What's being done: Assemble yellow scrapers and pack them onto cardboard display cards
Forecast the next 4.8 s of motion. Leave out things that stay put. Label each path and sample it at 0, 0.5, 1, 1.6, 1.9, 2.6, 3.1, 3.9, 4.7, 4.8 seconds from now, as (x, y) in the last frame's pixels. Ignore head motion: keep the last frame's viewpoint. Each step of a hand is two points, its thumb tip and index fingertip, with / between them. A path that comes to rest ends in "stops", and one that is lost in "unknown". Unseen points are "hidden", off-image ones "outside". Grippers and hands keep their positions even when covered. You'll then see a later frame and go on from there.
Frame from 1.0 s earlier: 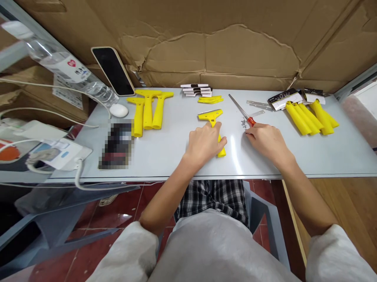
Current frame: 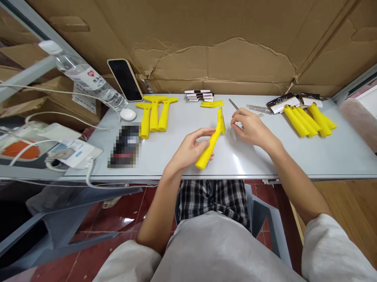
yellow scraper: (213, 139) (212, 146) (220, 146) stops
left hand: (208, 143)/(215, 132) (215, 149)/(216, 140) (209, 134)/(211, 127) (212, 133)/(215, 132) stops
right hand: (235, 125)/(231, 127) (223, 130)/(222, 132) (221, 125)/(221, 128) (221, 128)/(221, 130) (221, 128)/(221, 130) (228, 127)/(221, 130) stops

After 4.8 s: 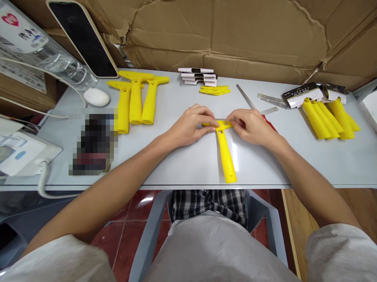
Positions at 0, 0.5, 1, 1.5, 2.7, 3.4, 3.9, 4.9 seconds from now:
yellow scraper: (224, 148) (219, 149) (219, 148) (219, 148) (219, 148) (221, 143) (213, 142) (214, 141)
left hand: (216, 128)/(220, 127) (214, 130)/(219, 130) (204, 153)/(207, 135) (203, 153)/(205, 137) (202, 153)/(206, 138) (222, 154)/(221, 141) (217, 145)/(222, 131) (227, 132)/(222, 114)
right hand: (235, 123)/(228, 125) (233, 121)/(226, 118) (233, 160)/(232, 138) (228, 162)/(233, 137) (261, 124)/(258, 122) (249, 129)/(245, 130) (247, 138)/(243, 138) (250, 119)/(245, 121)

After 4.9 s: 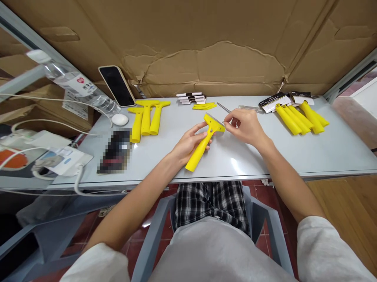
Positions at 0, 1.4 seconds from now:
yellow scraper: (203, 143) (205, 152)
left hand: (211, 133)/(209, 122) (213, 139)/(211, 130)
right hand: (227, 122)/(226, 125) (214, 125)/(215, 128)

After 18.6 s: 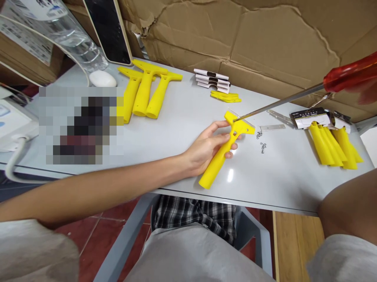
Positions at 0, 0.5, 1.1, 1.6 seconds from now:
yellow scraper: (224, 149) (221, 148) (223, 136) (229, 140)
red-handled screwdriver: hidden hidden (313, 131) (286, 137)
left hand: (235, 136)/(229, 126) (235, 132)/(230, 122) (233, 122)/(226, 114) (236, 131)/(227, 111)

